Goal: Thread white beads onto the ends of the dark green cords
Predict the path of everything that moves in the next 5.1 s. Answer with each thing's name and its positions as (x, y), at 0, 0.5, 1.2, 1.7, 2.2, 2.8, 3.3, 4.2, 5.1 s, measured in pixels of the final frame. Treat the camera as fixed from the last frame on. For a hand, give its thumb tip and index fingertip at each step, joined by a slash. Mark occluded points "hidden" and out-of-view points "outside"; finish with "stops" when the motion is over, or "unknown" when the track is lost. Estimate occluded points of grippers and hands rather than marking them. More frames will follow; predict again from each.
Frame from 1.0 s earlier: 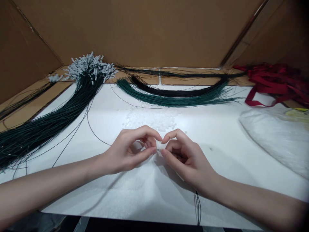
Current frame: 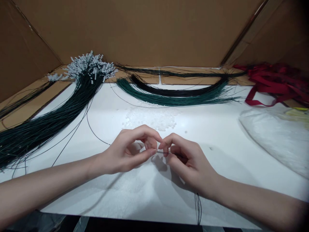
small white bead: hidden hidden hidden hidden (153, 133) (155, 138) (155, 145) (155, 147) (154, 148)
left hand: (156, 153)/(162, 143) (155, 152)/(161, 140) (145, 129)/(150, 129) (151, 133)/(153, 134) (150, 131)/(151, 133) (153, 140)/(154, 139) (155, 148)/(157, 138) stops
right hand: (169, 158)/(162, 154) (163, 154)/(165, 161) (162, 152)/(164, 161) (162, 153)/(164, 161) (162, 152)/(164, 160) (163, 150)/(164, 158) (164, 147)/(165, 155) (164, 149)/(165, 159) (164, 150)/(165, 158)

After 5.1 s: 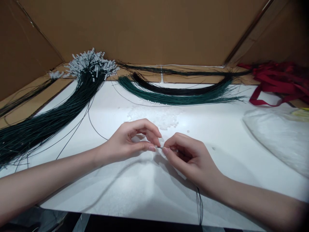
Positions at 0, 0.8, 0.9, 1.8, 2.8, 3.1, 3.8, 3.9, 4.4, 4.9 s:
small white bead: (157, 147) (157, 148) (157, 149) (157, 148) (159, 148) (159, 148) (160, 148) (160, 149) (162, 149) (165, 151)
left hand: (157, 149)/(159, 138) (158, 150)/(159, 138) (158, 150)/(159, 138) (157, 151)/(159, 138) (158, 150)/(160, 142) (157, 151)/(162, 142) (158, 150)/(163, 144) stops

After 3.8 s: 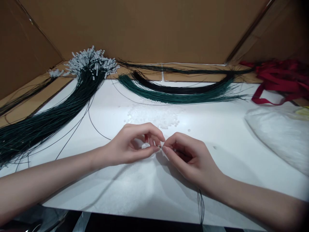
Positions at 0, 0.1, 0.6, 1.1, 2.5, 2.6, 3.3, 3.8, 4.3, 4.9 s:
small white bead: (161, 148) (161, 148) (163, 148) (166, 150) (170, 150) (171, 150) hidden hidden hidden hidden
left hand: (158, 149)/(164, 143) (159, 151)/(165, 144) (156, 147)/(164, 142) (156, 151)/(165, 144) (156, 149)/(163, 141) (156, 150)/(163, 141) (156, 150)/(163, 141) (146, 130)/(153, 131) (150, 129)/(152, 131) (154, 132)/(154, 135)
right hand: (166, 148)/(167, 156) (166, 148)/(166, 155) (166, 149)/(167, 157) (163, 153)/(166, 153) (169, 155)/(167, 156) (168, 155)/(169, 157) (166, 151)/(167, 157) stops

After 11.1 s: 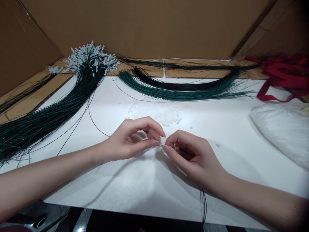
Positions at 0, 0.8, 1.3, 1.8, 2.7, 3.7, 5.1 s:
small white bead: (160, 145) (161, 147) (162, 148) (170, 147) hidden hidden hidden
left hand: (159, 144)/(164, 137) (159, 147)/(165, 139) (157, 148)/(166, 141) (156, 150)/(167, 141) (156, 147)/(166, 138) (146, 130)/(159, 125) (151, 130)/(156, 130)
right hand: (167, 148)/(170, 156) (167, 149)/(169, 156) (167, 151)/(168, 153) (170, 152)/(165, 151) (169, 151)/(166, 153) stops

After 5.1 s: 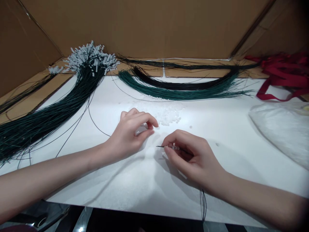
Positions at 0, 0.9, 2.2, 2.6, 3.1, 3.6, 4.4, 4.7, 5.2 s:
small white bead: hidden (158, 141) (157, 145) (157, 145) (157, 146) (159, 149) (159, 149) (159, 149) (159, 147)
left hand: (150, 130)/(156, 129) (158, 142)/(162, 139) (158, 150)/(167, 125) (157, 149)/(168, 124) (158, 150)/(168, 126) (160, 153)/(173, 130) (159, 152)/(174, 133) (159, 152)/(173, 132) (158, 150)/(171, 131)

